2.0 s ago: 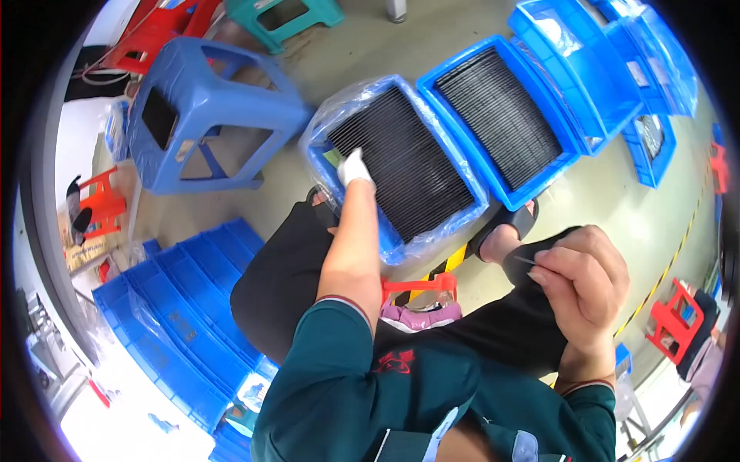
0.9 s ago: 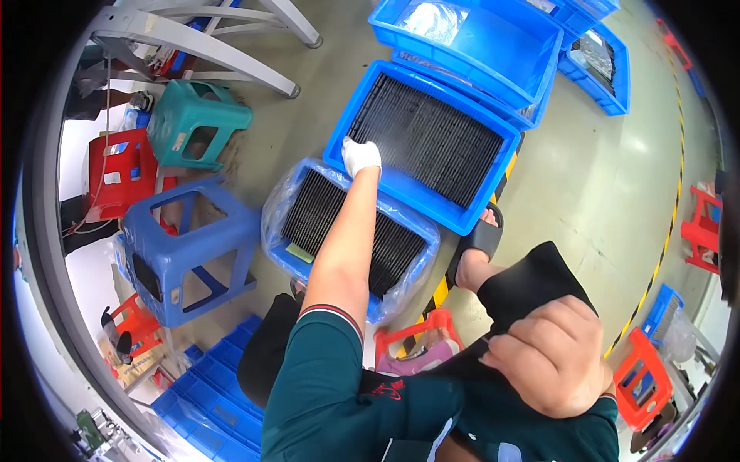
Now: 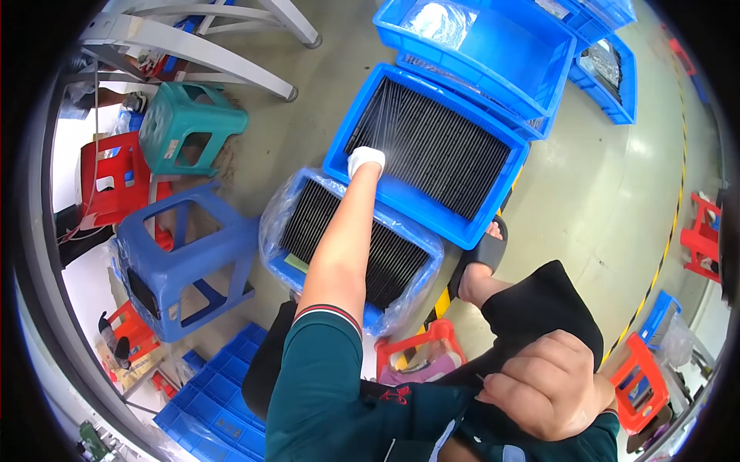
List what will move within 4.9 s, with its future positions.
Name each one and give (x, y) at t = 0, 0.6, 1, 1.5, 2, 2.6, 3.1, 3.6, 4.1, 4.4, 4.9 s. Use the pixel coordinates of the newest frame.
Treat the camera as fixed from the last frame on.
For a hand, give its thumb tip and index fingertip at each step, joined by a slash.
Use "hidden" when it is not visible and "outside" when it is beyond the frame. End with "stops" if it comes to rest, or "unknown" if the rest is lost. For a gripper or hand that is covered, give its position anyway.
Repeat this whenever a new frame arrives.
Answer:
small thin metal pin tool: (480, 379) hidden hidden hidden (312, 334) (253, 430) (231, 364) (232, 377) (270, 394) (270, 406) (272, 395)
bunch of thin black strips: hidden hidden (384, 153) (356, 238) (233, 372) (219, 428) (213, 388) (217, 386) (218, 385) (223, 374) (228, 357)
left hand: (368, 153)/(361, 156) (388, 129)/(373, 119) (392, 140)/(392, 141) (363, 242)/(371, 202) (215, 376)/(198, 347) (203, 426)/(187, 397) (199, 389)/(180, 359) (207, 384)/(189, 352) (210, 382)/(198, 365) (213, 368)/(204, 353) (223, 349)/(216, 340)
right hand: (488, 401)/(494, 386) (501, 396)/(509, 384) (490, 400)/(495, 388) (464, 370)/(470, 370) (329, 335)/(327, 326) (258, 438)/(254, 426) (232, 367)/(230, 355) (229, 378)/(228, 368) (268, 396)/(269, 385) (267, 405)/(268, 401) (273, 393)/(274, 394)

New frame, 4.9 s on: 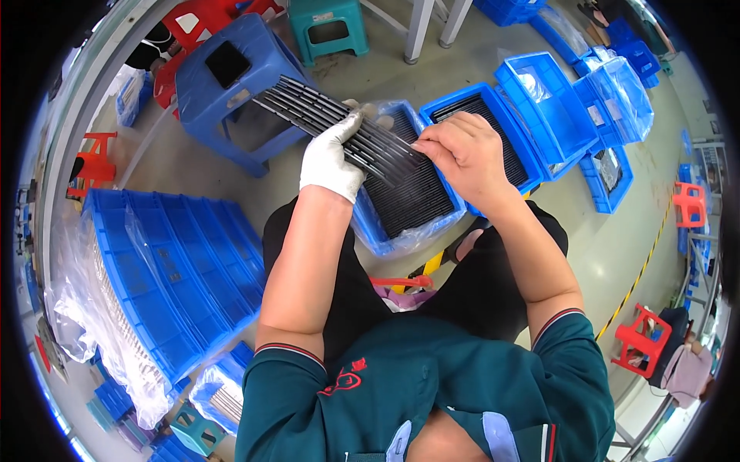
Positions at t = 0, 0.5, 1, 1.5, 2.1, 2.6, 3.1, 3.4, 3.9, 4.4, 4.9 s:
small thin metal pin tool: (413, 149) (411, 145) (402, 156) (400, 163) (407, 149) (404, 155) (412, 146) (413, 150) (414, 150) (409, 158) (411, 151)
left hand: (354, 114)/(353, 106) (358, 115)/(356, 111) (359, 115)/(356, 112) (363, 117)/(364, 113) (359, 114)/(363, 110) (363, 114)/(365, 109) (358, 111)/(357, 98) (356, 112)/(356, 93) stops
right hand: (420, 145)/(430, 141) (419, 140)/(426, 136) (410, 150)/(418, 147) (411, 158)/(414, 153) (412, 144)/(419, 140) (415, 151)/(418, 144) (421, 139)/(425, 133) (423, 141)/(427, 135) (424, 146)/(430, 140) (419, 157)/(425, 150) (422, 147)/(431, 144)

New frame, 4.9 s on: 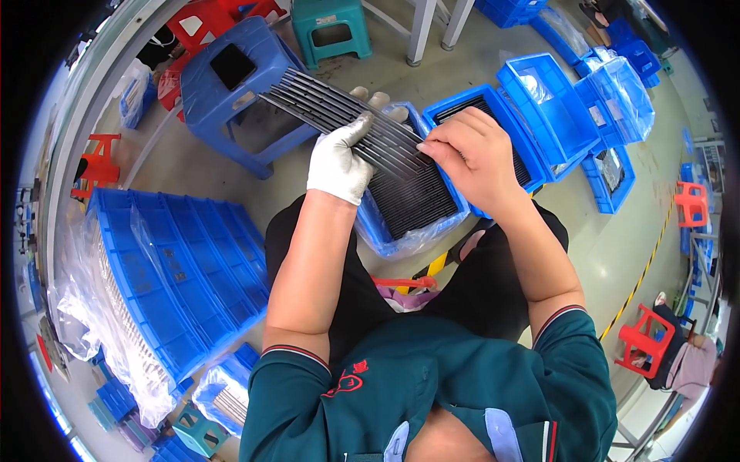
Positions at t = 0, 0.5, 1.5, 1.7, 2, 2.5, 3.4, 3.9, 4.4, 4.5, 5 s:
small thin metal pin tool: (417, 151) (411, 157) (408, 161) (409, 154) (403, 168) (406, 162) (402, 161) (407, 159) (397, 166) (396, 170) (459, 127)
bunch of thin black strips: (347, 121) (347, 120) (349, 120) (343, 122) (341, 122) (342, 121) (341, 116) (344, 111) (344, 112) (345, 114) (374, 147)
left hand: (365, 116)/(363, 93) (364, 118)/(364, 92) (365, 118)/(363, 92) (362, 117)/(359, 94) (360, 117)/(355, 94) (364, 118)/(359, 94) (368, 116)/(360, 90) (370, 136)/(362, 84) (371, 135)/(362, 83) (369, 123)/(363, 86) (390, 144)/(388, 139)
right hand: (428, 147)/(436, 144) (420, 150)/(428, 145) (413, 156)/(425, 151) (418, 151)/(428, 147) (412, 164)/(419, 160) (415, 160)/(422, 154) (411, 158)/(416, 153) (415, 153)/(416, 146) (410, 161)/(410, 154) (408, 165)/(408, 158) (461, 115)/(461, 114)

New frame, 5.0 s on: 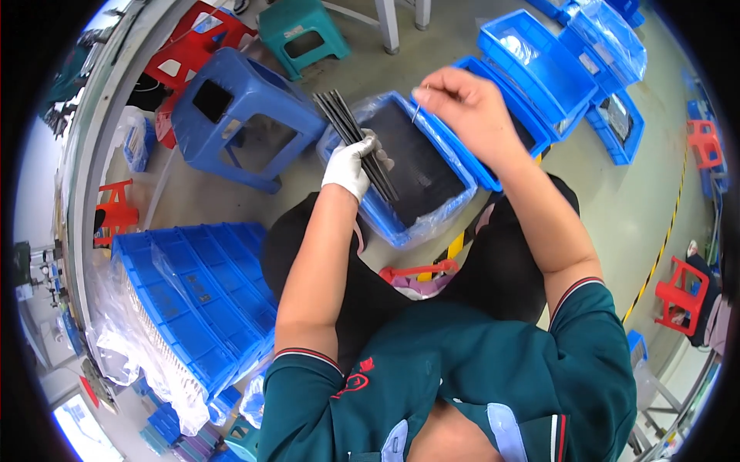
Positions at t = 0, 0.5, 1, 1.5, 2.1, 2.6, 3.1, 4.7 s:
small thin metal pin tool: (417, 109) (507, 105) (524, 125) (509, 129) (500, 131) (497, 134) (492, 137) hidden
bunch of thin black strips: (356, 146) (394, 187) hidden hidden hidden hidden hidden hidden
left hand: (371, 139)/(368, 135) (402, 201)/(396, 197) (403, 168)/(400, 165) (404, 177)/(410, 162) (403, 166)/(402, 165) (420, 182)/(419, 181) (387, 180)/(374, 189) (466, 173)/(470, 183)
right hand: (414, 96)/(418, 95) (515, 112)/(516, 110) (529, 127)/(533, 116) (514, 134)/(519, 120) (507, 135)/(510, 122) (502, 135)/(504, 126) (502, 139)/(502, 124) (554, 232)/(559, 216)

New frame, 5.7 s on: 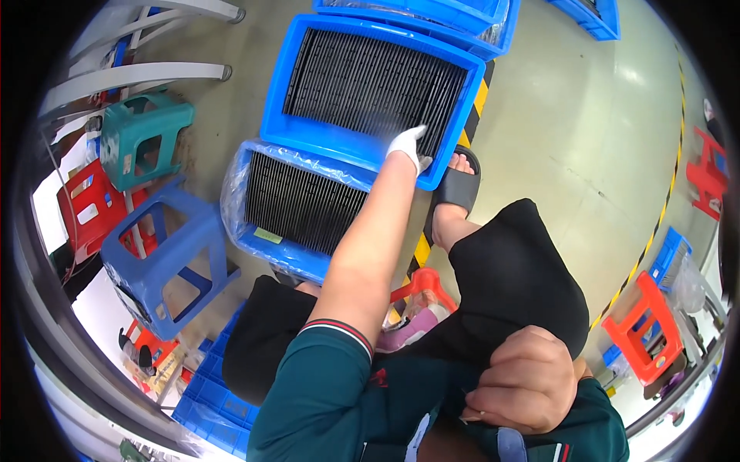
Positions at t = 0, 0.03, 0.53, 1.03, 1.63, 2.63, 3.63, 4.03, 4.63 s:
small thin metal pin tool: hidden hidden hidden hidden (325, 360) (203, 380) (212, 358) (221, 373) (225, 357)
bunch of thin black strips: hidden hidden (441, 113) (404, 137) (232, 353) (197, 402) (192, 354) (195, 346) (198, 351)
left hand: (420, 128)/(420, 137) (427, 129)/(424, 137) (447, 104)/(453, 115) (410, 125)/(420, 134) (233, 370)/(220, 315) (197, 424)/(172, 392) (180, 352)/(167, 335) (184, 340)/(177, 331) (187, 346)/(179, 335)
right hand: (471, 415)/(480, 395) (472, 415)/(481, 395) (472, 409)/(480, 391) (454, 400)/(462, 394) (325, 364)/(322, 348) (190, 385)/(192, 373) (209, 359)/(202, 352) (220, 370)/(215, 374) (219, 358)/(215, 350)

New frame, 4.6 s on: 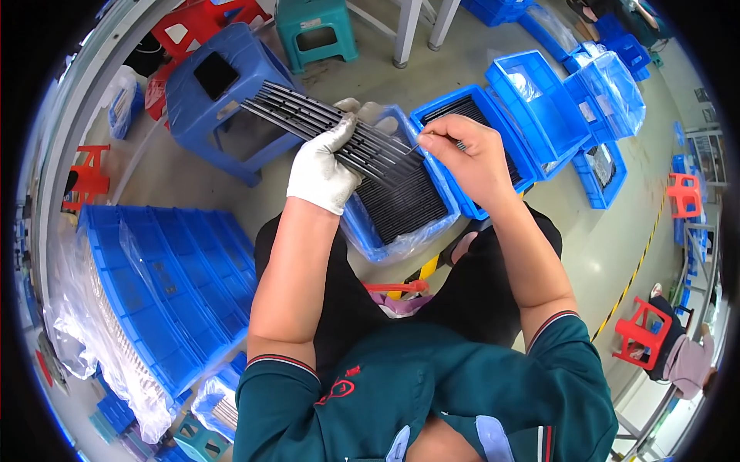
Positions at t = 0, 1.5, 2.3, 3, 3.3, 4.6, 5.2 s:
small thin metal pin tool: (413, 149) (410, 157) (413, 154) (402, 161) (393, 175) (402, 171) (398, 164)
right hand: (424, 141)/(426, 136) (421, 151)/(422, 146) (424, 147)/(426, 141) (413, 154)/(415, 148) (405, 167)/(405, 162) (412, 167)/(416, 163) (412, 159)/(411, 153)

